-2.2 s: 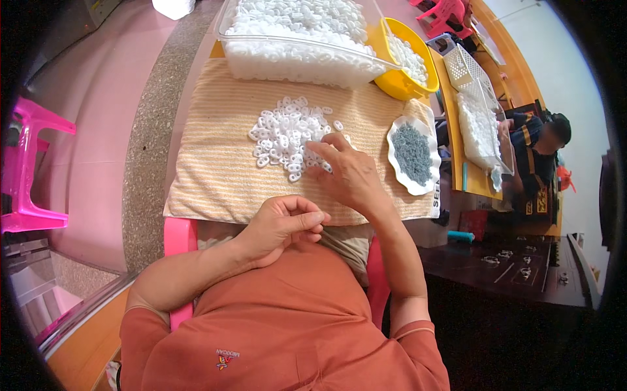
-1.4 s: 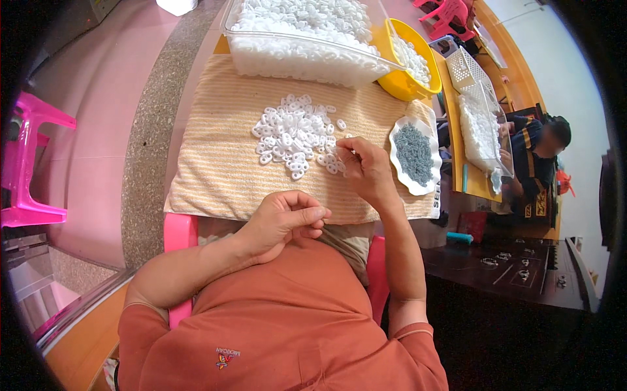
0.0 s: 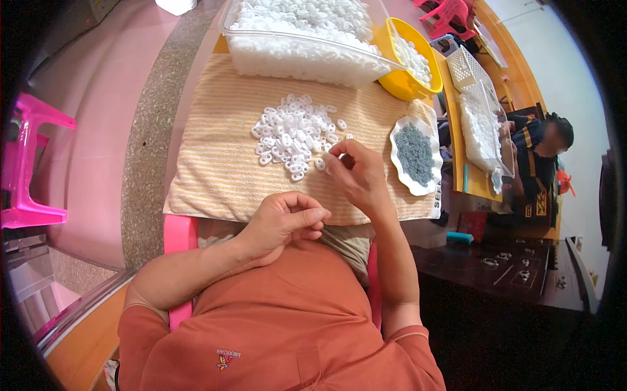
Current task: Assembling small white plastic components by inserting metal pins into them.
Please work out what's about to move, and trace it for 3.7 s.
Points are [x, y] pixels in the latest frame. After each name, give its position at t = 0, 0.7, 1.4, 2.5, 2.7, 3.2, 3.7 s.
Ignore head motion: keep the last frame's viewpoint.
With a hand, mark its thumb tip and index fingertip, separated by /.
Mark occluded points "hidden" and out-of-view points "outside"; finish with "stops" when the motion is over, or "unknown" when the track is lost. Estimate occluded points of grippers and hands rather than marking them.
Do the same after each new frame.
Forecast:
small white plastic insert: [326, 156] [321, 203] hidden [321, 207] [320, 207] [314, 207] [320, 211]
left hand: [320, 211]/[323, 211] [310, 196]/[314, 199] [314, 200]/[317, 200] [316, 204]/[318, 204] [314, 203]/[316, 204] [309, 198]/[310, 200] [314, 205]/[313, 203]
right hand: [330, 160]/[335, 158] [322, 207]/[319, 197] [325, 205]/[323, 203] [319, 216]/[321, 205] [318, 216]/[320, 205] [348, 201]/[351, 194] [403, 183]/[412, 174]

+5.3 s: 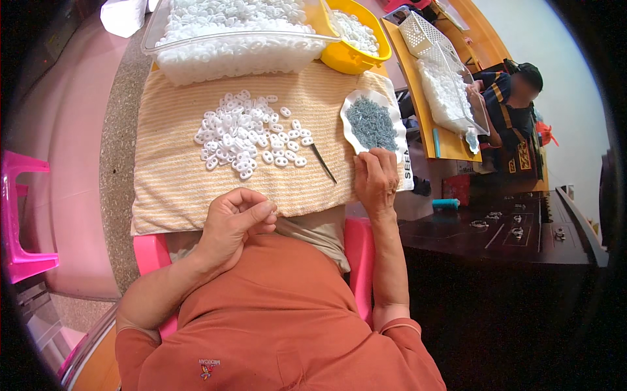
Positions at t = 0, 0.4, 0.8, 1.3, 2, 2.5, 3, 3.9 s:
right hand: [360, 158]/[364, 156] [363, 158]/[366, 156] [362, 163]/[365, 162] [290, 213]/[293, 209] [284, 219]/[285, 212] [284, 214]/[281, 215] [283, 211]/[277, 209] [276, 213]/[278, 210]

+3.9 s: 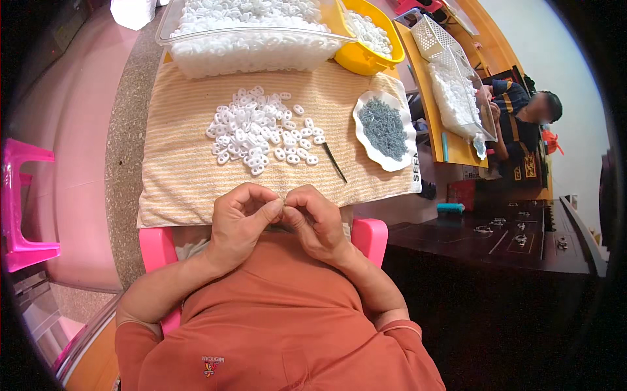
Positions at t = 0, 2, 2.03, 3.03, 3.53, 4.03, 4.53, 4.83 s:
right hand: [286, 210]/[288, 207] [349, 161]/[352, 159] [348, 160]/[352, 158] [295, 211]/[294, 198] [294, 208]/[291, 203] [297, 202]/[293, 200] stops

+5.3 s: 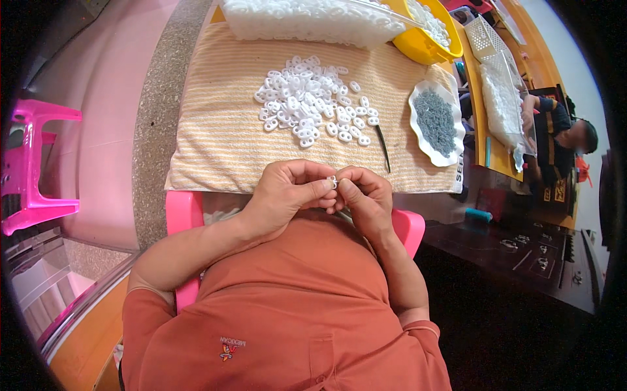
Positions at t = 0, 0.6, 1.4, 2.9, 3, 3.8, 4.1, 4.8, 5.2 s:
right hand: [343, 181]/[335, 184] [346, 177]/[336, 182] [341, 182]/[334, 186] [343, 183]/[336, 182] [342, 182]/[335, 183] [359, 170]/[357, 165] [373, 157]/[373, 144] [364, 155]/[368, 145] [363, 166]/[364, 153]

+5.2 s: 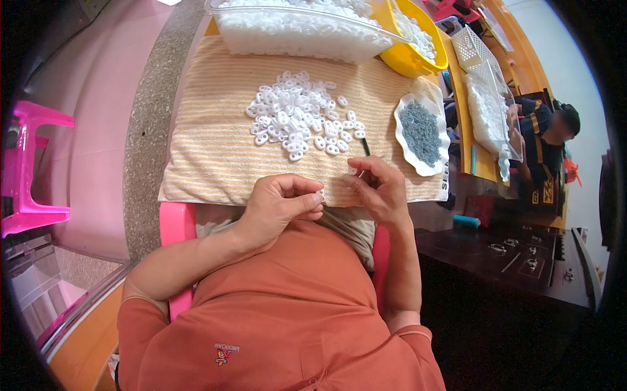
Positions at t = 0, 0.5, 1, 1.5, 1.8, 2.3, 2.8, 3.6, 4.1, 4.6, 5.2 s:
white oval plastic shell: [352, 170] [348, 173] [341, 181] [337, 189] [337, 190] [335, 192] [330, 194] [328, 196] [330, 197] [329, 202] [328, 203]
right hand: [350, 178]/[351, 165] [348, 177]/[346, 165] [341, 188]/[338, 171] [339, 197]/[335, 177] [338, 200]/[333, 179] [338, 200]/[332, 181] [334, 204]/[328, 184] [331, 205]/[325, 185] [333, 206]/[327, 184] [332, 213]/[327, 190] [328, 215]/[323, 192]

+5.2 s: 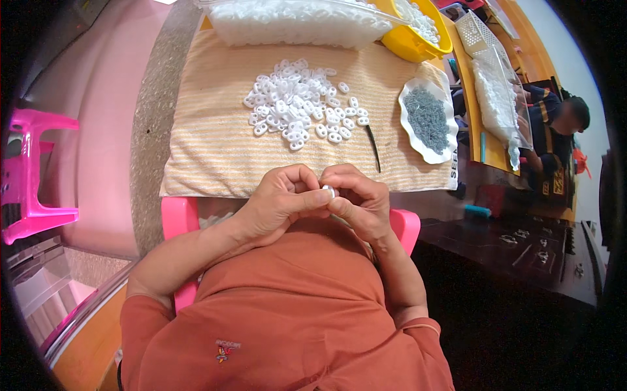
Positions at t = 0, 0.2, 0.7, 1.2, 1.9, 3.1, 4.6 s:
right hand: [329, 205]/[324, 182] [331, 203]/[325, 181] [334, 206]/[330, 188] [336, 206]/[329, 184] [337, 197]/[332, 175] [407, 97]/[407, 89] [360, 139]/[359, 130]

